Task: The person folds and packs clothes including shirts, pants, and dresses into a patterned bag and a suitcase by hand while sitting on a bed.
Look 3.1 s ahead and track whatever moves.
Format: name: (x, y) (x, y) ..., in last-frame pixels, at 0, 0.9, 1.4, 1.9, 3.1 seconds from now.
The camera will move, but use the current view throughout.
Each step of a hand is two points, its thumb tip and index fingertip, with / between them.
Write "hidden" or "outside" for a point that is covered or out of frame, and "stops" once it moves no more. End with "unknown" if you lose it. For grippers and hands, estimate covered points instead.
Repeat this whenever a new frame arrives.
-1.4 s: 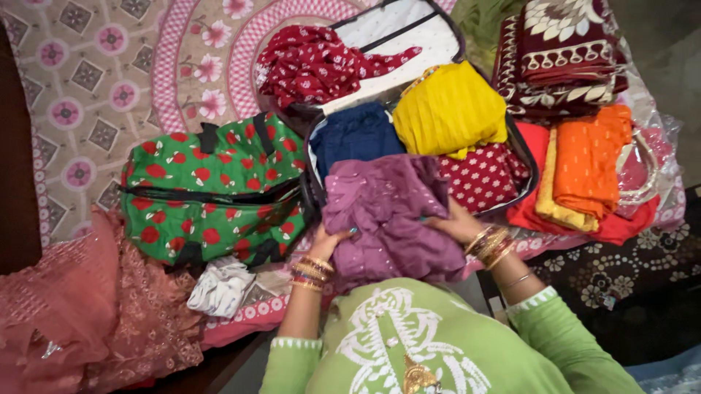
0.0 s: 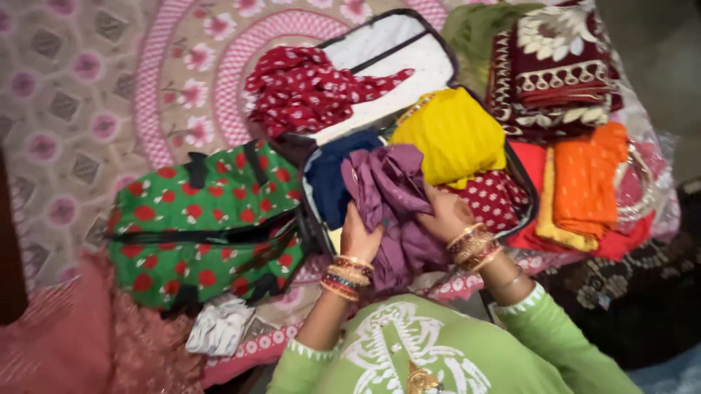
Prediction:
purple sequined garment: (394, 213) (456, 181) (463, 179) (466, 168) (455, 197)
left hand: (383, 223)/(353, 198) (436, 237)/(389, 205) (456, 270)/(461, 257) (450, 242)/(444, 233) (462, 214)/(455, 172)
right hand: (418, 215)/(422, 180) (508, 173)/(523, 141) (511, 230)/(505, 220) (509, 199)/(514, 190) (460, 167)/(471, 135)

